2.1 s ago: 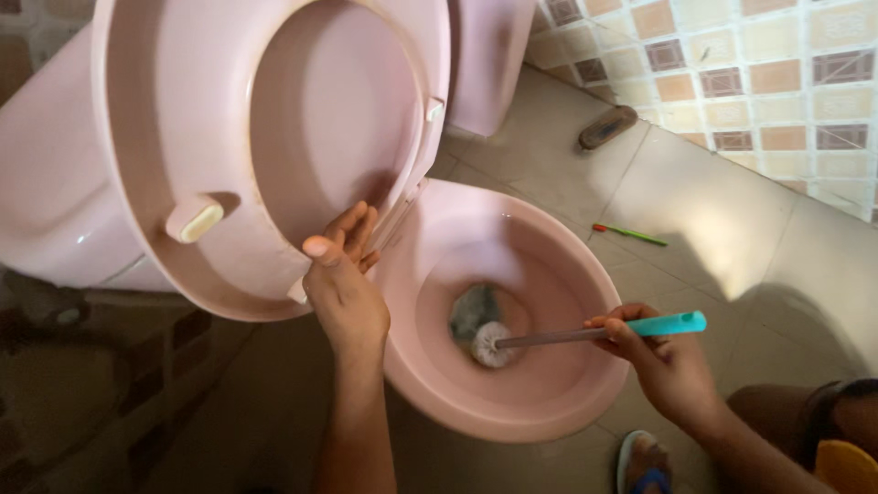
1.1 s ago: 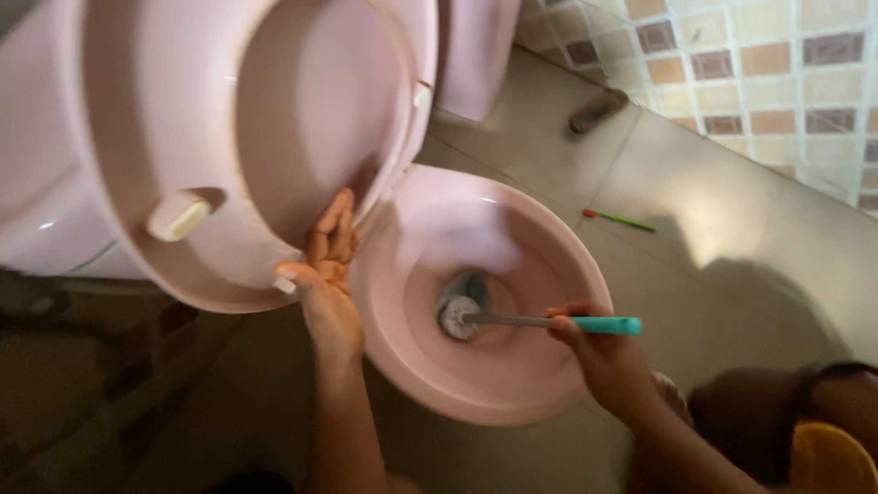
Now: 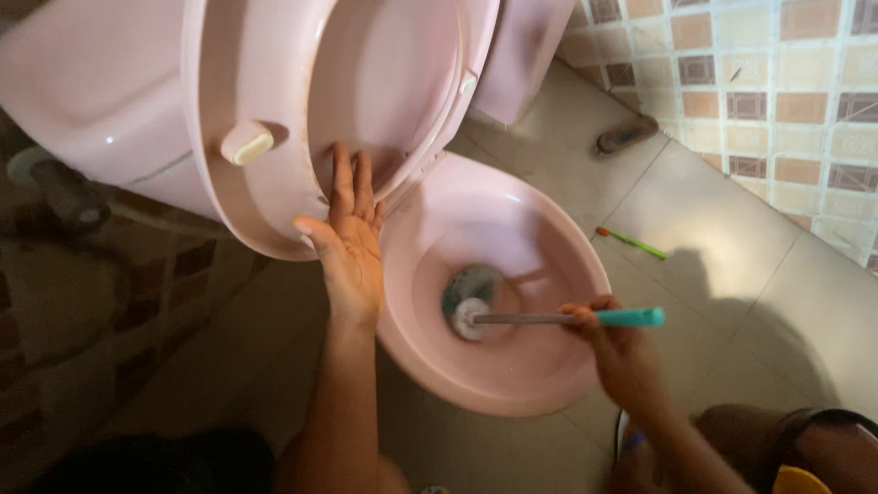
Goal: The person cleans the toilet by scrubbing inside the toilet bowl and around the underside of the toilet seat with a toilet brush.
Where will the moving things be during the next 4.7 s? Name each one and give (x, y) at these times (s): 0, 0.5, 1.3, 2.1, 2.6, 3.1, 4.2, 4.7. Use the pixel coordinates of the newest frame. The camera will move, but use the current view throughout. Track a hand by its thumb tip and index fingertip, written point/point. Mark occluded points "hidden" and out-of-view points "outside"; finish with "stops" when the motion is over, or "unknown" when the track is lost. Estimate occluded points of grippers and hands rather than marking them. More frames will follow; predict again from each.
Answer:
toilet brush with teal handle: (556, 318) (580, 311) (550, 330) (577, 311) (585, 310) (574, 319) (532, 357) (523, 351)
pink toilet seat: (332, 96) (324, 100) (327, 91) (314, 82) (312, 82) (311, 85) (304, 83) (315, 83)
right hand: (582, 311)/(573, 311) (608, 301)/(597, 304) (568, 332)/(567, 331) (592, 305)/(584, 304) (598, 314)/(594, 313) (586, 315)/(583, 310) (531, 401)/(534, 389) (532, 402)/(526, 383)

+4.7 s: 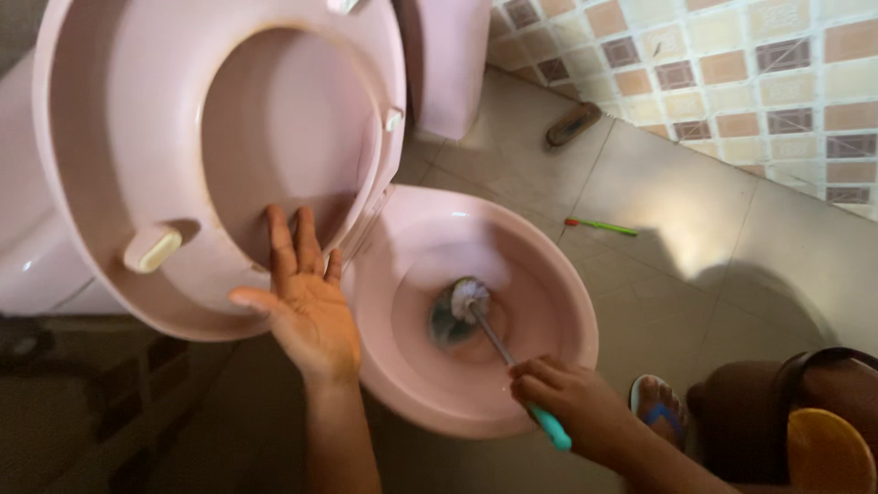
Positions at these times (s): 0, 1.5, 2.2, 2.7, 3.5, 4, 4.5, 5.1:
toilet brush with teal handle: (509, 361) (509, 367) (508, 381) (508, 394) (509, 387) (509, 406) (505, 296) (465, 285)
left hand: (228, 300)/(275, 210) (227, 300)/(274, 208) (227, 298)/(270, 208) (222, 302)/(269, 208) (216, 298)/(268, 209) (223, 301)/(272, 208) (214, 304)/(267, 215) (246, 270)/(271, 205)
right hand: (529, 411)/(518, 394) (528, 419)/(510, 398) (514, 443)/(514, 432) (505, 461)/(509, 454) (513, 453)/(506, 438) (506, 430)/(493, 411) (485, 298)/(502, 270) (452, 290)/(456, 283)

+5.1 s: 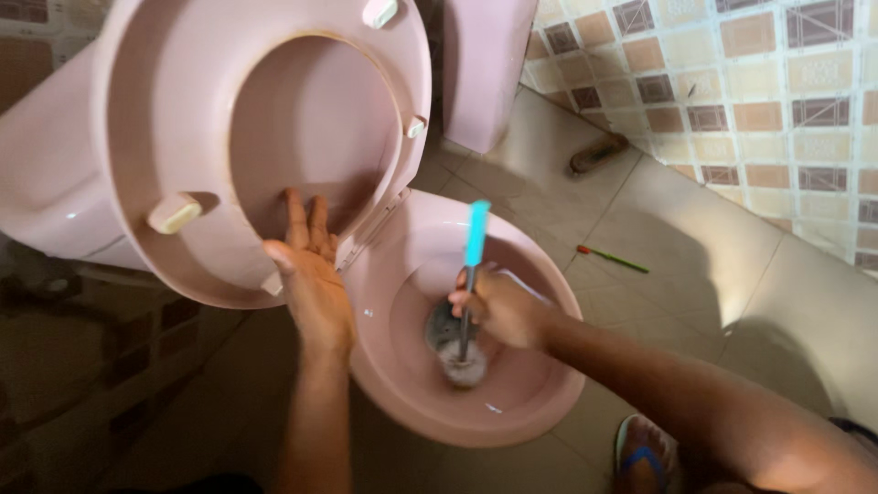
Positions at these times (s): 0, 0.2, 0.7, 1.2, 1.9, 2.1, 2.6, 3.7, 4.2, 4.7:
toilet brush with teal handle: (468, 295) (454, 286) (442, 313) (462, 299) (478, 300) (478, 288) (457, 271) (451, 238) (464, 234) (440, 260)
pink toilet seat: (268, 144) (264, 145) (269, 160) (279, 172) (280, 172) (283, 180) (280, 176) (278, 160) stops
left hand: (262, 251)/(295, 194) (257, 244)/(292, 187) (277, 230)/(293, 177) (253, 256)/(294, 180) (242, 262)/(283, 186) (253, 259)/(282, 181) (258, 263)/(285, 183) (262, 265)/(283, 187) stops
right hand: (454, 298)/(460, 292) (443, 296)/(458, 288) (436, 332)/(447, 320) (449, 311)/(454, 306) (465, 313)/(470, 320) (470, 304)/(472, 297) (453, 283)/(453, 278) (443, 248)/(444, 240) (446, 229)/(448, 225) (440, 272)/(441, 266)

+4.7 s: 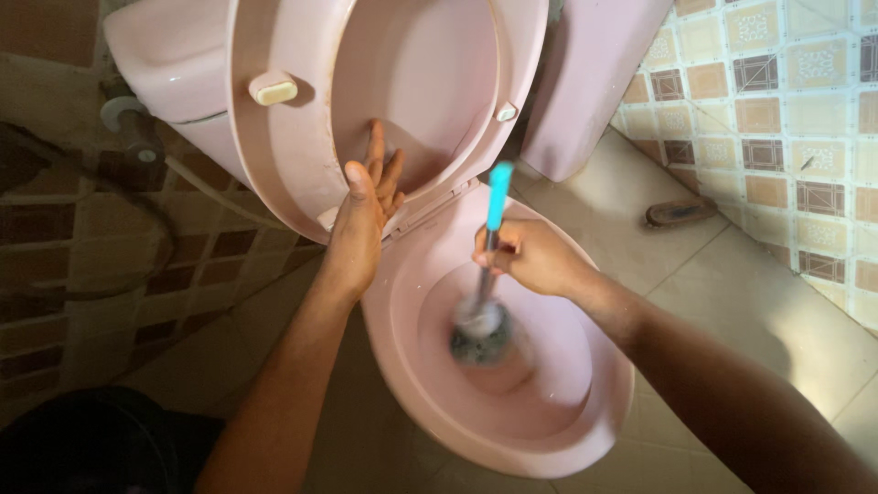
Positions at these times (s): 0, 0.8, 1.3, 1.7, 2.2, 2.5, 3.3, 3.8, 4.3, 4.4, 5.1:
toilet brush with teal handle: (490, 251) (536, 228) (548, 233) (572, 219) (571, 258) (564, 252) (567, 232) (542, 280) (549, 258) (559, 224) (501, 296)
pink toilet seat: (381, 96) (374, 98) (370, 101) (372, 103) (375, 104) (362, 101) (360, 104) (358, 97) (358, 101) stops
right hand: (487, 262)/(489, 257) (527, 213)/(533, 213) (546, 231)/(545, 224) (560, 196)/(569, 193) (555, 232)/(563, 237) (549, 228)/(554, 233) (555, 205)/(564, 201) (539, 246)/(540, 245) (530, 242)/(536, 238) (548, 209)/(561, 203) (498, 298)/(498, 299)

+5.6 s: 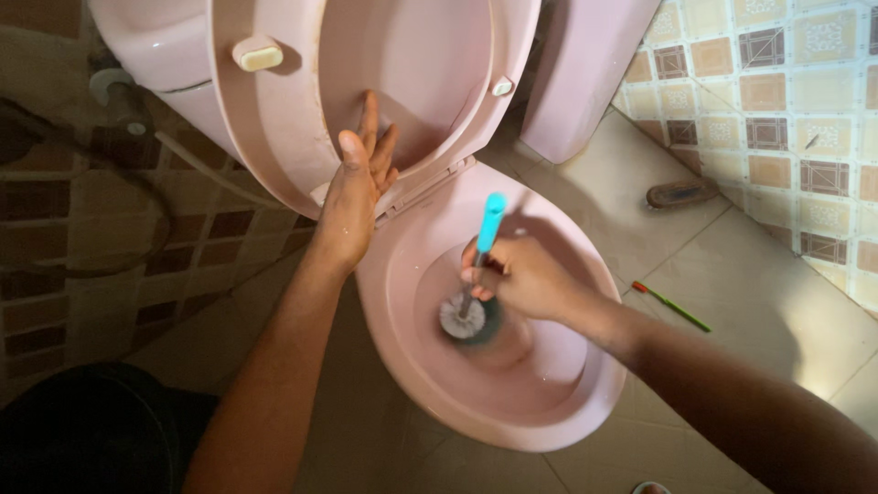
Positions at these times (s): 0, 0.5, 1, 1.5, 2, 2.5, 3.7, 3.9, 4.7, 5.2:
toilet brush with teal handle: (477, 268) (518, 323) (505, 287) (488, 274) (473, 289) (462, 303) (473, 274) (453, 301) (484, 257) (499, 245)
right hand: (473, 278)/(470, 277) (531, 354)/(519, 338) (520, 275)/(512, 280) (496, 250)/(490, 259) (466, 284)/(463, 281) (454, 289)/(457, 292) (451, 258)/(464, 252) (433, 298)/(440, 293) (461, 228)/(460, 218) (484, 188)/(496, 183)

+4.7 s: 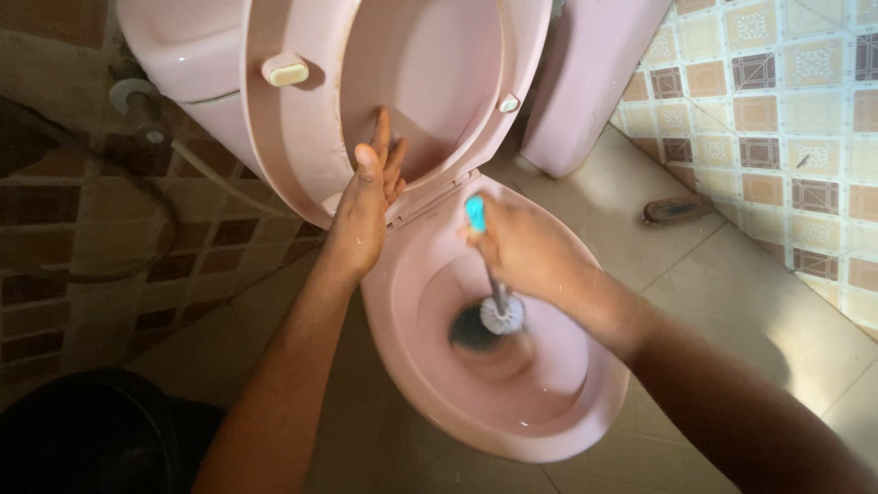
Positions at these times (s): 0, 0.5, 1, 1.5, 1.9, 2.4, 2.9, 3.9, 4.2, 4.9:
toilet brush with teal handle: (491, 268) (505, 255) (476, 288) (463, 289) (469, 291) (460, 287) (478, 300) (540, 310) (519, 260) (503, 267)
pink toilet seat: (390, 89) (386, 88) (392, 90) (394, 93) (397, 82) (392, 87) (396, 82) (411, 77) stops
left hand: (355, 153)/(378, 113) (352, 154)/(378, 113) (358, 160)/(380, 113) (361, 157)/(382, 114) (357, 156)/(381, 113) (361, 159)/(382, 117) (371, 158)/(405, 134) (360, 155)/(409, 149) (356, 152)/(406, 146) (348, 156)/(400, 144)
right hand: (468, 238)/(468, 229) (491, 199)/(503, 194) (466, 274)/(470, 270) (450, 280)/(449, 270) (457, 275)/(456, 270) (453, 280)/(455, 264) (460, 285)/(465, 273) (620, 352)/(556, 312) (604, 276)/(533, 248) (526, 273)/(497, 261)

